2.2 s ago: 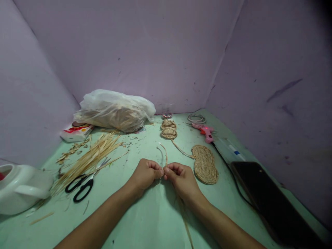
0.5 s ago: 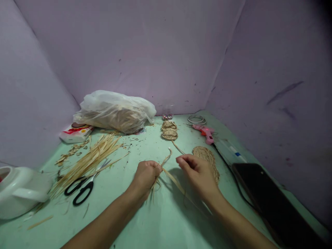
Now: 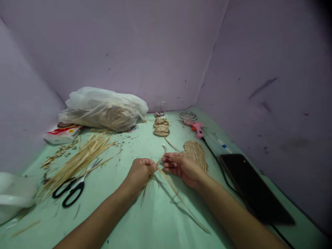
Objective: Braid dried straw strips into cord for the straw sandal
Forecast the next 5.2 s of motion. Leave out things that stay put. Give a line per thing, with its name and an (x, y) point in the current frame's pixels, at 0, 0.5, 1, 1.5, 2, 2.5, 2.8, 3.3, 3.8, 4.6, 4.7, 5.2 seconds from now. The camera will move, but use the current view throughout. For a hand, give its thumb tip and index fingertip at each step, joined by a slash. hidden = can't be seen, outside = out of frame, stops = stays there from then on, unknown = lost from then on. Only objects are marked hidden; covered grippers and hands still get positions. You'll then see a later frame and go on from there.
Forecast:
braided straw cord with loose strands: (159, 167) (164, 172) (155, 165) (157, 168) (159, 166) (155, 168) (154, 168) (155, 168) (153, 167) (154, 166) (156, 166) (165, 173)
left hand: (159, 168)/(156, 172) (166, 179)/(160, 184) (158, 169)/(156, 175) (157, 171)/(155, 174) (158, 183)/(162, 181) (155, 173)/(156, 178) (154, 173)/(154, 177) (155, 173)/(154, 175) (154, 169)/(153, 169) (154, 167)/(152, 172) (156, 168)/(154, 174) (161, 185)/(159, 191)
right hand: (167, 156)/(165, 157) (162, 154)/(167, 158) (155, 168)/(155, 171) (157, 170)/(158, 173) (158, 167)/(161, 169) (154, 169)/(157, 174) (154, 170)/(155, 171) (158, 171)/(156, 173) (158, 180)/(155, 183) (165, 159)/(164, 163) (166, 157)/(165, 161) (165, 157)/(168, 160)

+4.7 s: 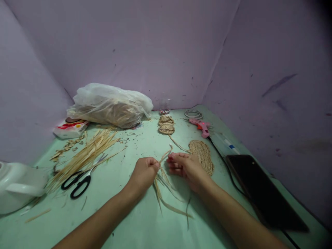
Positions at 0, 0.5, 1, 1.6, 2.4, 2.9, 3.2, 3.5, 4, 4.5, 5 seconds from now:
braided straw cord with loose strands: (160, 163) (170, 170) (162, 165) (162, 167) (164, 165) (160, 168) stops
left hand: (160, 165)/(158, 170) (165, 182)/(163, 188) (162, 170)/(161, 176) (161, 169)/(162, 174) (159, 165)/(160, 169) (161, 170)/(162, 174) (162, 171)/(160, 174) (161, 170)/(160, 173) (161, 171)/(160, 176) (161, 172)/(161, 175) (160, 172)/(161, 173)
right hand: (170, 154)/(170, 158) (169, 154)/(173, 158) (161, 164)/(163, 168) (163, 168)/(164, 170) (164, 166)/(165, 166) (161, 167)/(161, 169) (160, 167)/(161, 169) (160, 166)/(161, 169) (160, 168)/(162, 169) (161, 167)/(162, 169) (165, 171)/(163, 175)

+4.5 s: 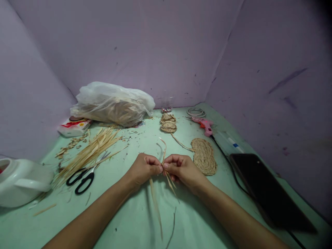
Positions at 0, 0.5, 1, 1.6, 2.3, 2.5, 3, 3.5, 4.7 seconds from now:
braided straw cord with loose strands: (163, 164) (163, 166) (161, 164) (162, 164) (171, 169) (164, 165) (165, 164) (165, 163) (161, 167)
right hand: (162, 165)/(164, 167) (166, 169)/(165, 173) (164, 180)/(157, 181) (168, 157)/(168, 162) (167, 157)/(169, 163) (167, 162)/(164, 169) (166, 167)/(171, 170) (165, 164)/(167, 168) (161, 166)/(163, 171)

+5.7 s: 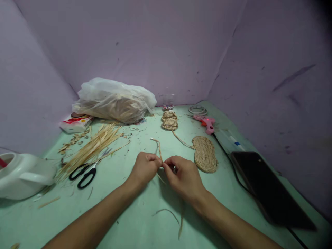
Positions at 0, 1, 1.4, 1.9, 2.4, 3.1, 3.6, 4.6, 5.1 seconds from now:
braided straw cord with loose strands: (161, 160) (176, 173) (180, 176) (181, 179) (169, 171) (162, 163) (161, 167) (163, 161) (157, 169)
left hand: (161, 163)/(160, 168) (170, 181)/(166, 188) (170, 198)/(168, 201) (171, 199)/(170, 202) (169, 174)/(164, 179) (165, 167)/(162, 172) (162, 171)/(159, 174) (157, 161)/(159, 164) (157, 171)/(155, 174)
right hand: (166, 165)/(165, 168) (181, 145)/(177, 145) (178, 147)/(176, 148) (178, 145)/(177, 146) (177, 140)/(170, 146) (162, 165)/(163, 169) (161, 170)/(164, 171) (162, 163)/(166, 167) (158, 169)/(160, 173)

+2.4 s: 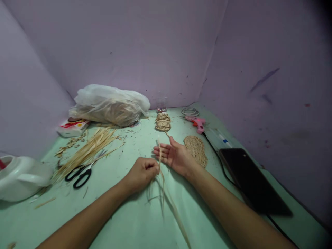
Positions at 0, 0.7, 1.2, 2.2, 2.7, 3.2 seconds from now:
braided straw cord with loose strands: (159, 168) (153, 161) (152, 165) (153, 158) (148, 166) (149, 167)
left hand: (160, 170)/(155, 175) (155, 164)/(154, 169) (153, 168)/(151, 171) (148, 158)/(150, 162) (148, 168)/(147, 170) (149, 170)/(148, 171)
right hand: (168, 139)/(161, 145) (153, 162)/(154, 166) (151, 167)/(155, 168) (153, 160)/(156, 164) (149, 166)/(151, 170) (153, 168)/(154, 172)

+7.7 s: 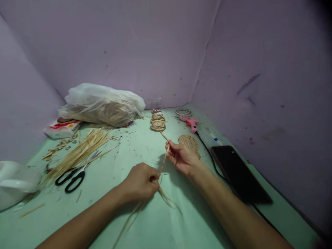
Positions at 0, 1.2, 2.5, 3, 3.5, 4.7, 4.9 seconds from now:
braided straw cord with loose strands: (161, 169) (147, 167) (150, 163) (149, 164) (149, 164) (146, 161) (147, 160)
left hand: (152, 182)/(150, 187) (144, 171)/(144, 175) (144, 160)/(147, 158) (149, 167)/(150, 169) (151, 168)/(148, 172) (147, 166)/(143, 167) (148, 165)/(144, 166)

